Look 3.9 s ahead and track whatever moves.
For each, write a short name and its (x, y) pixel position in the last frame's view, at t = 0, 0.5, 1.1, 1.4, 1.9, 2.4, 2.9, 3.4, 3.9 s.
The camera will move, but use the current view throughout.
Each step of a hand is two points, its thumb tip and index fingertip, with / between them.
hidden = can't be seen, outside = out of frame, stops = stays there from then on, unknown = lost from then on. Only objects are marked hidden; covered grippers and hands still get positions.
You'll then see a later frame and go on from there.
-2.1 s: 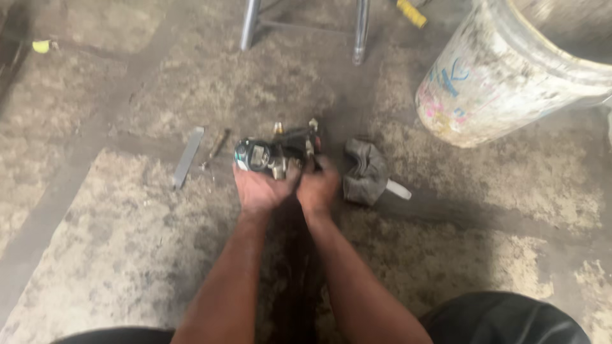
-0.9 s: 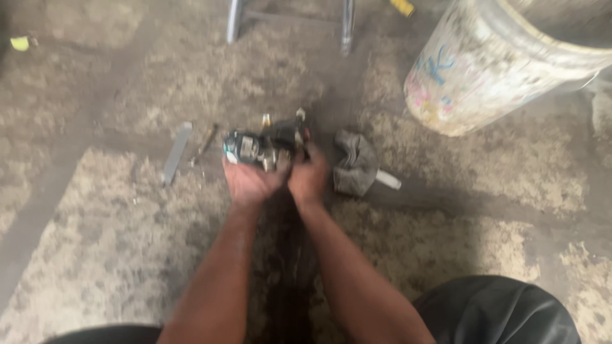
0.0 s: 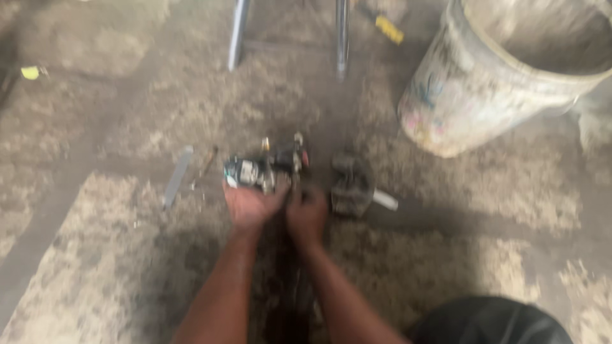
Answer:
brass valve assembly with pressure gauge: (268, 169) (270, 171) (272, 165) (271, 172) (266, 162) (266, 151) (251, 143) (256, 157) (264, 156)
grey rag: (351, 186) (351, 186) (351, 186) (358, 168) (331, 186) (307, 177) (299, 173) (360, 208) (360, 208)
dark brown piece of sandpaper: (297, 192) (301, 183) (305, 186) (298, 235) (298, 235) (298, 235) (298, 235) (293, 212) (288, 189)
left hand: (291, 182)/(285, 157) (289, 185)/(268, 168) (291, 178)/(275, 160) (285, 180)/(265, 170) (275, 161)/(249, 155) (263, 155)/(261, 154) (260, 148)/(249, 150) (239, 149)/(233, 144) (255, 152)/(253, 148)
right hand: (297, 180)/(300, 183) (298, 187)/(298, 187) (301, 175)/(302, 176) (335, 188)/(357, 163) (339, 157)/(330, 150) (313, 199)/(305, 184) (323, 195)/(303, 192) (293, 239)/(288, 212) (295, 195)/(293, 192)

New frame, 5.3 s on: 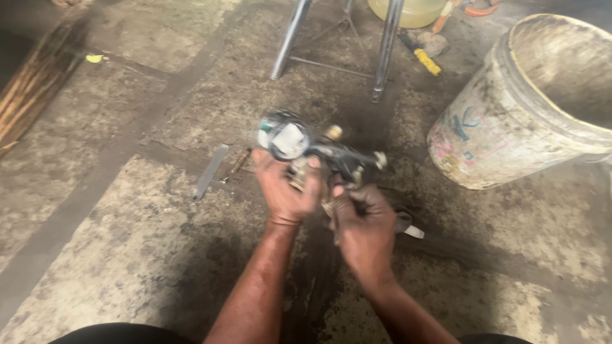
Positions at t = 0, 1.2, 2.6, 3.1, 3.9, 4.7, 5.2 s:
brass valve assembly with pressure gauge: (316, 161) (297, 165) (296, 162) (299, 166) (293, 161) (297, 161) (291, 173)
dark brown piece of sandpaper: (338, 191) (318, 188) hidden hidden hidden hidden (338, 172)
left hand: (314, 164)/(310, 152) (299, 163)/(294, 156) (302, 165)/(288, 166) (303, 170)/(290, 180) (304, 160)/(284, 173) (297, 151)/(277, 164) (276, 157)/(293, 183)
right hand: (340, 190)/(337, 202) (322, 186)/(317, 183) (296, 227)/(316, 172) (289, 225)/(314, 176) (291, 202)/(327, 163) (305, 210)/(328, 168) (343, 183)/(344, 176)

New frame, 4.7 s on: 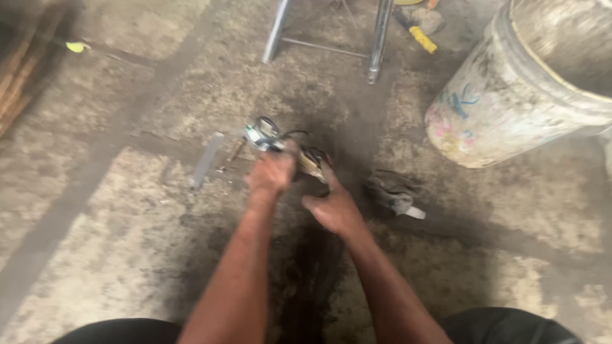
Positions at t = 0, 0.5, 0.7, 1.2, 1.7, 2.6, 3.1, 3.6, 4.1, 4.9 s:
brass valve assembly with pressure gauge: (292, 151) (286, 164) (291, 176) (301, 174) (306, 177) stops
flat steel blade with a hole: (413, 211) (413, 211) (413, 211) (413, 211) (413, 211) (413, 211) (404, 232) (329, 153) (300, 144) (284, 147)
dark brown piece of sandpaper: hidden (334, 160) (358, 162) (326, 180) (322, 174) (346, 197) (359, 209) stops
left hand: (291, 141)/(271, 155) (270, 149)/(289, 174) (270, 150)/(273, 154) (284, 148)/(279, 170) (291, 153)/(282, 166) (290, 152)/(289, 163) (290, 146)/(276, 165) (288, 155)/(287, 178) stops
right hand: (302, 201)/(324, 157) (340, 171)/(341, 165) (361, 170)/(359, 164) (312, 182)/(320, 178) (313, 175)/(319, 179) (376, 189)/(382, 180) (422, 245)/(410, 225) (317, 170)/(314, 166) (302, 158)/(303, 155) (299, 165)/(293, 160)

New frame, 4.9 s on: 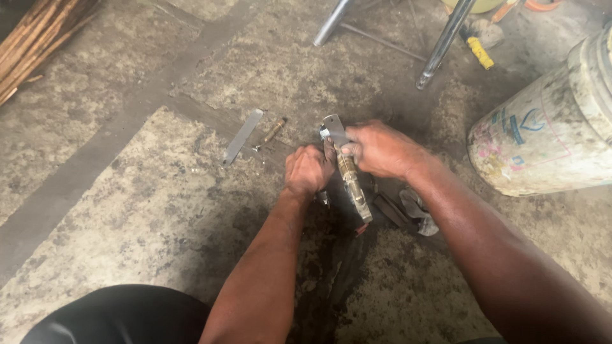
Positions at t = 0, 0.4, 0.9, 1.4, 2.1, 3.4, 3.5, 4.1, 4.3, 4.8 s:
brass valve assembly with pressure gauge: (346, 170) (346, 172) (347, 172) (349, 170) (356, 171) (372, 178) (373, 177) (372, 172) (373, 172) (374, 179)
flat steel blade with a hole: (338, 133) (339, 137) (344, 140) (356, 136) (418, 184) (405, 171) (406, 174) (383, 170) (394, 174) (421, 183)
left hand: (332, 141)/(321, 162) (332, 141)/(323, 161) (335, 140)/(325, 163) (333, 142)/(325, 166) (333, 149)/(331, 176) (376, 188)/(352, 174) (377, 187)/(349, 172) (374, 185)/(355, 174) (372, 191)/(352, 166) (379, 185)/(350, 171)
right hand: (349, 154)/(342, 148) (347, 152)/(342, 146) (351, 157)/(350, 152) (355, 154)/(354, 155) (412, 188)/(408, 183) (396, 177)/(396, 159) (399, 179)/(393, 161) (389, 181)/(382, 163) (388, 187)/(387, 162) (418, 164)/(415, 153)

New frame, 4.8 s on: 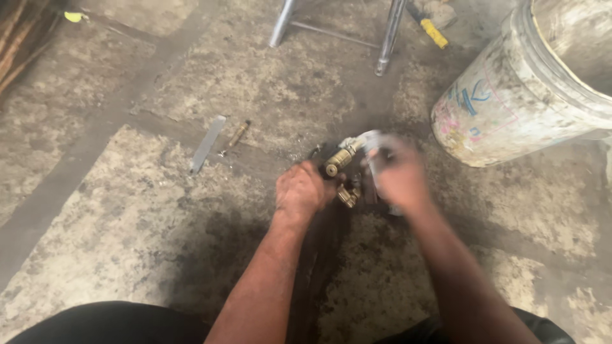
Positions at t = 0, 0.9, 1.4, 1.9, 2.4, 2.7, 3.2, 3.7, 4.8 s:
brass valve assembly with pressure gauge: (338, 169) (339, 168) (343, 167) (339, 161) (328, 163) (335, 159) stops
flat steel blade with a hole: (374, 166) (366, 157) (385, 134) (387, 132) (384, 130) (370, 135) (359, 140) (351, 141) (362, 136)
left hand: (344, 174)/(316, 165) (335, 177)/(330, 161) (344, 172)/(329, 159) (344, 173)/(319, 164) (331, 171)/(317, 149) (337, 171)/(330, 164) (335, 169)/(326, 157) stops
right hand: (376, 148)/(373, 138) (353, 165)/(347, 156) (371, 136)/(370, 136) (366, 147)/(366, 144) (370, 135)/(364, 138) (355, 143)/(361, 133) (349, 149)/(355, 141) stops

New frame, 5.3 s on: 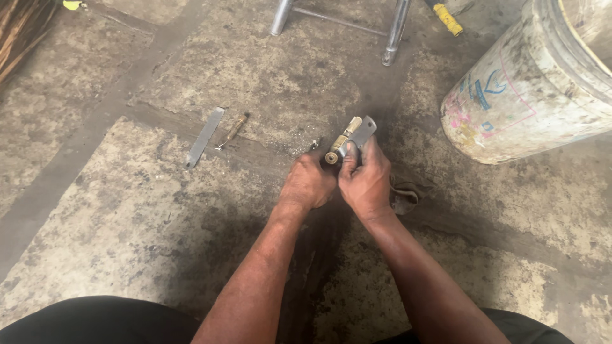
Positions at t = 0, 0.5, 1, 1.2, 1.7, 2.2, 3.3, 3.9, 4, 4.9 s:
brass valve assembly with pressure gauge: (335, 154) (337, 156) (336, 153) (334, 159) (308, 174) (314, 180) (317, 180) (315, 178) (311, 176) (306, 180)
flat steel blade with a hole: (359, 136) (364, 132) (357, 133) (379, 127) (411, 168) hidden hidden (417, 158) stops
dark brown piece of sandpaper: hidden hidden hidden hidden (368, 190) (376, 154) (370, 146) (375, 157) (349, 146) (376, 154)
left hand: (333, 171)/(330, 150) (335, 168)/(332, 154) (329, 172)/(325, 150) (332, 172)/(329, 156) (303, 170)/(296, 154) (302, 185)/(297, 165) (299, 179)/(296, 167) (298, 181)/(294, 164) (287, 184)/(302, 166) (294, 176)/(284, 160)
right hand: (349, 145)/(354, 138) (354, 142)/(357, 136) (351, 144)/(352, 139) (364, 134)/(366, 122) (402, 167)/(425, 175) (368, 156)/(364, 146) (375, 158)/(362, 141) (376, 166)/(366, 146) (351, 175)/(346, 167) (376, 148)/(368, 140)

